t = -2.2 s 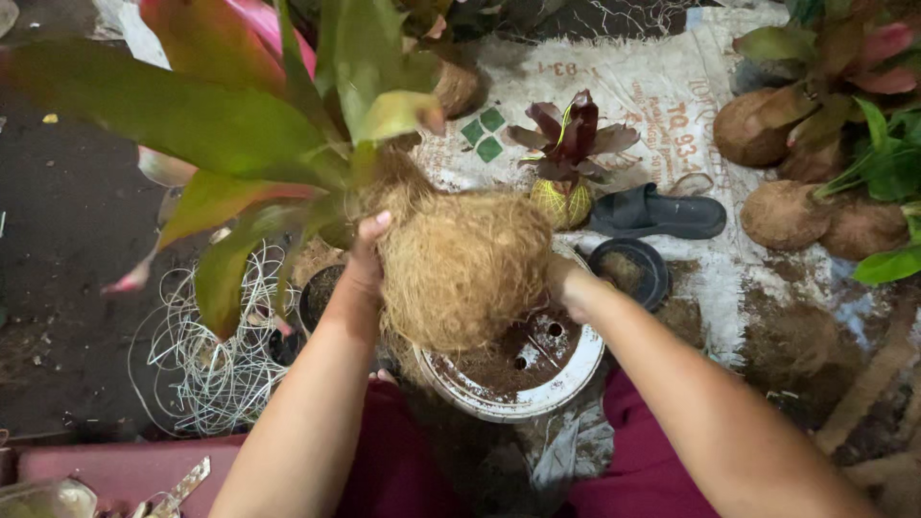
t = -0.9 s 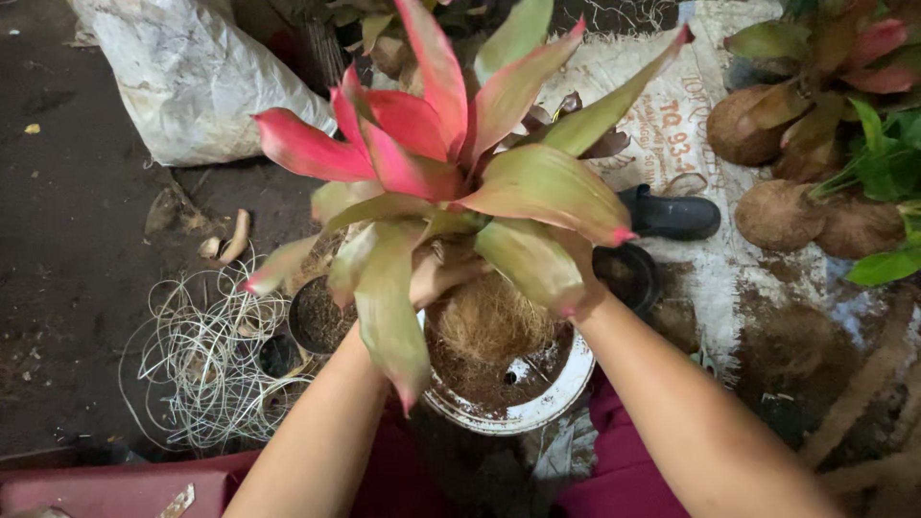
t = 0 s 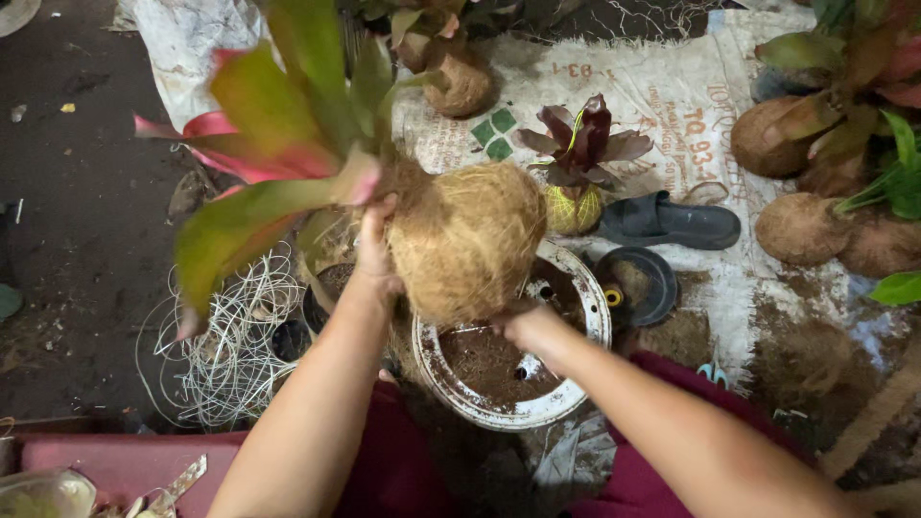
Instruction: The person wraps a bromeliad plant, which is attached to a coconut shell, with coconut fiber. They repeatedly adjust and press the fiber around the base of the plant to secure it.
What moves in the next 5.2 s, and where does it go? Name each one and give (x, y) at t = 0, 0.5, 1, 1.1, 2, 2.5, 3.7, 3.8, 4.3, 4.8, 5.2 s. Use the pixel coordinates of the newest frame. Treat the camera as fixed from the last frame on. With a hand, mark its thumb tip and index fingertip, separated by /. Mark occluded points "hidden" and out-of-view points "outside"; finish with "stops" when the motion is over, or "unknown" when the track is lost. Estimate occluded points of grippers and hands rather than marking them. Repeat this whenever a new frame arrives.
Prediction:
pink and green bromeliad with coconut fiber ball: (449, 230) (473, 252) (481, 264) (486, 273) (502, 251) (501, 273) (500, 282) (494, 278) (503, 247) (466, 247) (442, 227)
left hand: (394, 206)/(427, 190) (436, 236)/(444, 223) (491, 250)/(481, 223) (497, 247)/(482, 216) (470, 209)/(479, 202) (454, 221)/(472, 204) (510, 241)/(499, 189) (495, 234)/(492, 208) (464, 205)/(466, 193) (415, 218)/(424, 208) (327, 219)/(342, 197)
right hand: (493, 322)/(493, 330) (568, 228)/(569, 245) (521, 234)/(521, 237) (522, 234)/(520, 233) (506, 344)/(512, 362) (547, 280)/(538, 281) (476, 196)/(494, 185) (501, 211)/(509, 198) (483, 346)/(486, 368) (531, 321)/(535, 337) (646, 220)/(596, 246)

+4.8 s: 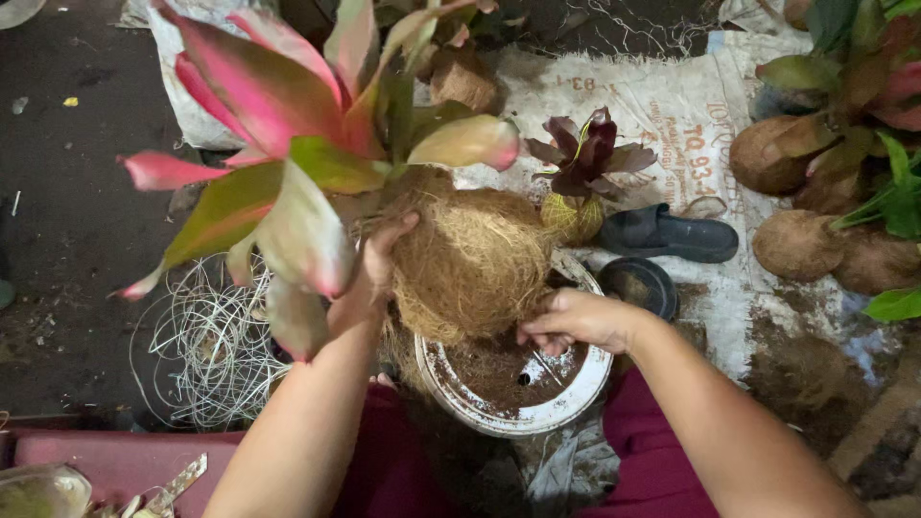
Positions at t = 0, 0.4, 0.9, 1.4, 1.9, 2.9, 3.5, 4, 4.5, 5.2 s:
pink and green bromeliad with coconut fiber ball: (460, 248) (436, 227) (476, 257) (493, 272) (500, 259) (516, 261) (535, 255) (508, 250) (502, 277) (504, 290)
left hand: (410, 217)/(418, 208) (320, 216)/(336, 194) (394, 215)/(413, 203) (436, 224)/(464, 202) (433, 267)/(470, 259) (415, 245)/(444, 235) (432, 249)/(472, 244) (429, 227)/(460, 226) (452, 242)/(454, 241) (477, 246)/(461, 234)
right hand: (524, 322)/(528, 338) (638, 225)/(589, 249) (556, 251)/(555, 229) (576, 257)/(563, 230) (559, 231)/(545, 222) (618, 212)/(585, 186) (609, 225)/(573, 214) (578, 225)/(552, 226) (549, 241)/(547, 231) (531, 254)/(551, 231)

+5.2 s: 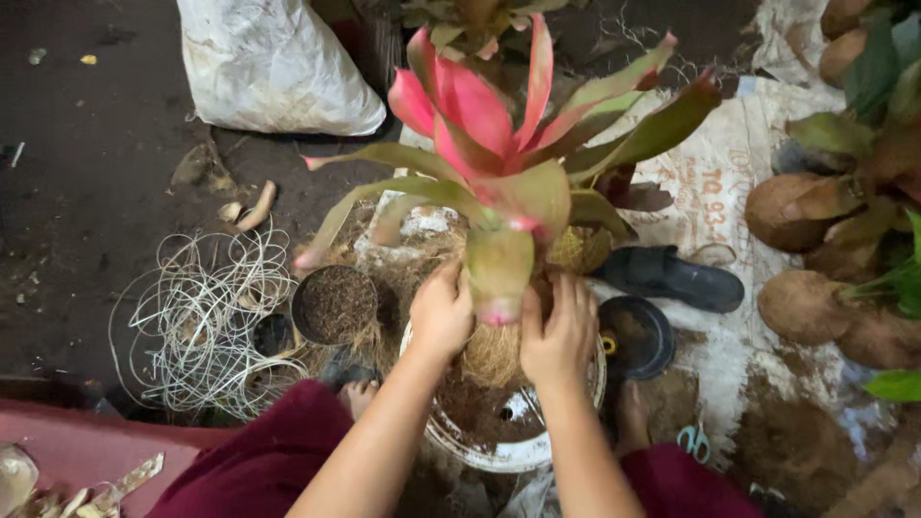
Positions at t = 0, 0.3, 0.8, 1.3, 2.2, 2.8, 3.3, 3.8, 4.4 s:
pink and green bromeliad with coconut fiber ball: (495, 317) (495, 309) (500, 297) (506, 308) (483, 316) (470, 316) (479, 317) (492, 320) (503, 330)
left hand: (474, 269)/(461, 253) (467, 257)/(458, 248) (484, 274)/(465, 263) (496, 301)/(443, 261) (475, 284)/(482, 277) (452, 277)/(467, 266) (432, 282)/(426, 264) (461, 316)/(447, 306) (493, 305)/(479, 277)
right hand: (526, 286)/(550, 265) (520, 293)/(551, 259) (490, 309)/(544, 279) (562, 274)/(544, 262) (504, 309)/(533, 268) (487, 309)/(510, 267) (512, 303)/(519, 279) (538, 302)/(541, 281) (574, 316)/(567, 302)

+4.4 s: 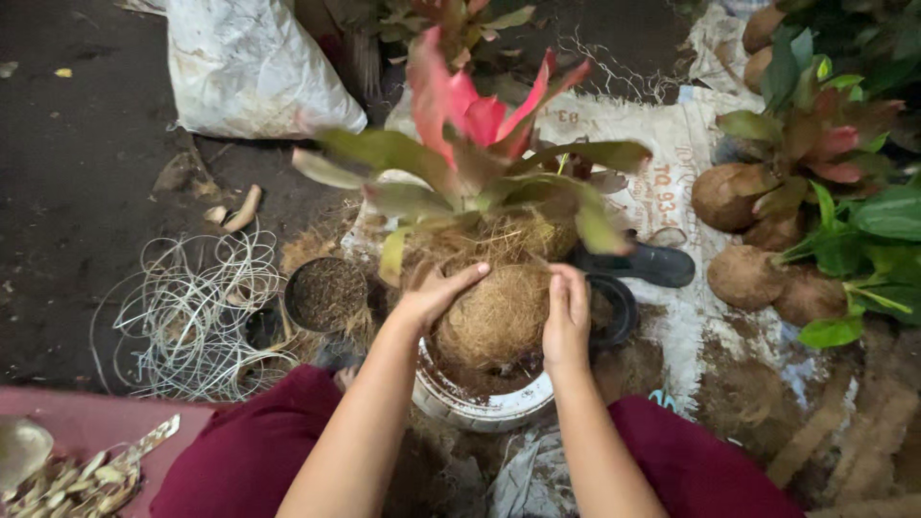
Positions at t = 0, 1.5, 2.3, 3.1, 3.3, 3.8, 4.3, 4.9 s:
pink and green bromeliad with coconut fiber ball: (497, 295) (499, 274) (503, 276) (508, 266) (519, 268) (490, 247) (490, 246) (482, 258)
left hand: (488, 269)/(471, 253) (432, 254)/(458, 237) (413, 241)/(456, 239) (424, 244)/(465, 229) (473, 237)/(487, 228) (473, 249)/(453, 218) (471, 256)/(454, 221) (463, 270)/(446, 220)
right hand: (559, 275)/(551, 266) (557, 248)/(534, 245) (566, 256)/(537, 254) (571, 247)/(569, 247) (573, 245)/(573, 238) (570, 243)/(564, 226) (568, 220)/(532, 196) (560, 242)/(553, 222)

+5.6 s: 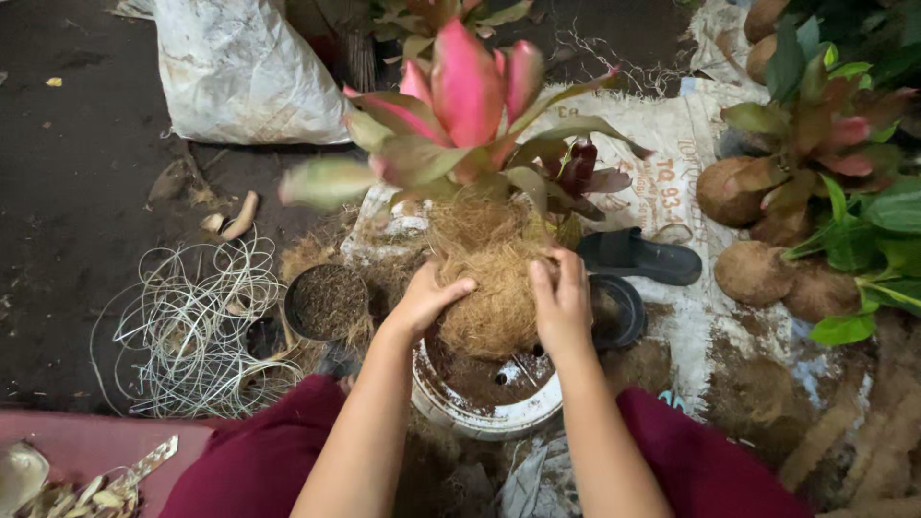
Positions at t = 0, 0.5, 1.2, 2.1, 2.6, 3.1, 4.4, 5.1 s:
pink and green bromeliad with coconut fiber ball: (489, 281) (483, 276) (480, 282) (475, 282) (481, 293) (490, 292) (468, 300) (473, 310)
left hand: (475, 286)/(466, 261) (480, 278)/(463, 253) (483, 285)/(457, 247) (444, 274)/(453, 245) (474, 288)/(450, 247) (471, 296)/(428, 255) (458, 268)/(442, 256) (463, 278)/(459, 254)
right hand: (531, 264)/(545, 248) (510, 253)/(522, 217) (518, 267)/(518, 242) (451, 308)/(516, 232) (512, 270)/(529, 235) (559, 250)/(542, 244) (534, 267)/(513, 253) (595, 268)/(568, 240)

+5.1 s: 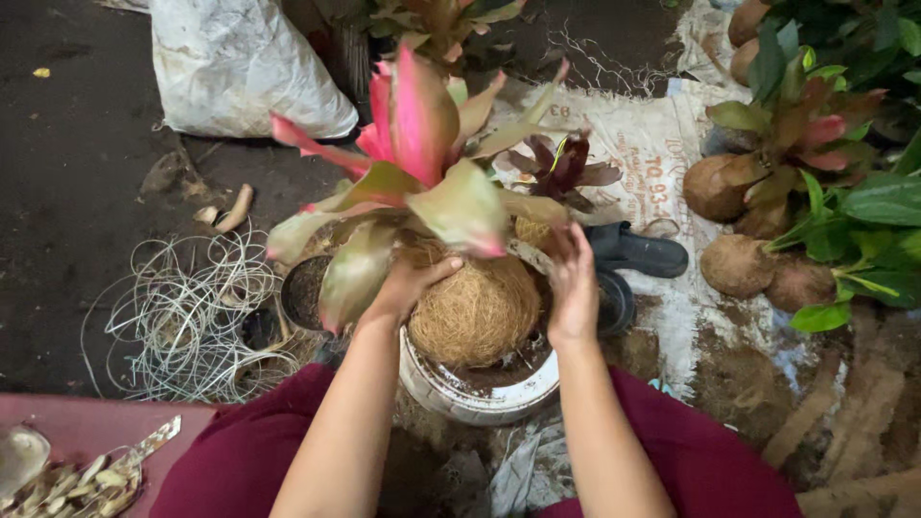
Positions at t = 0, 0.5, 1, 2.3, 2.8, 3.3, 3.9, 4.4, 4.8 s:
pink and green bromeliad with coconut fiber ball: (469, 295) (467, 284) (467, 280) (456, 224) (437, 225) (442, 226) (445, 224) (460, 242) (484, 298)
left hand: (460, 263)/(455, 242) (451, 255)/(439, 234) (445, 249)/(435, 241) (405, 187)/(445, 191) (388, 184)/(422, 189) (391, 184)/(424, 182) (400, 186)/(432, 184) (412, 202)/(445, 205) (455, 259)/(451, 226)
right hand: (586, 251)/(560, 227) (552, 247)/(514, 238) (541, 254)/(508, 244) (519, 388)/(525, 391) (607, 352)/(583, 335) (593, 289)/(598, 281) (517, 403)/(529, 409) (481, 356)/(489, 368) (576, 243)/(567, 257)

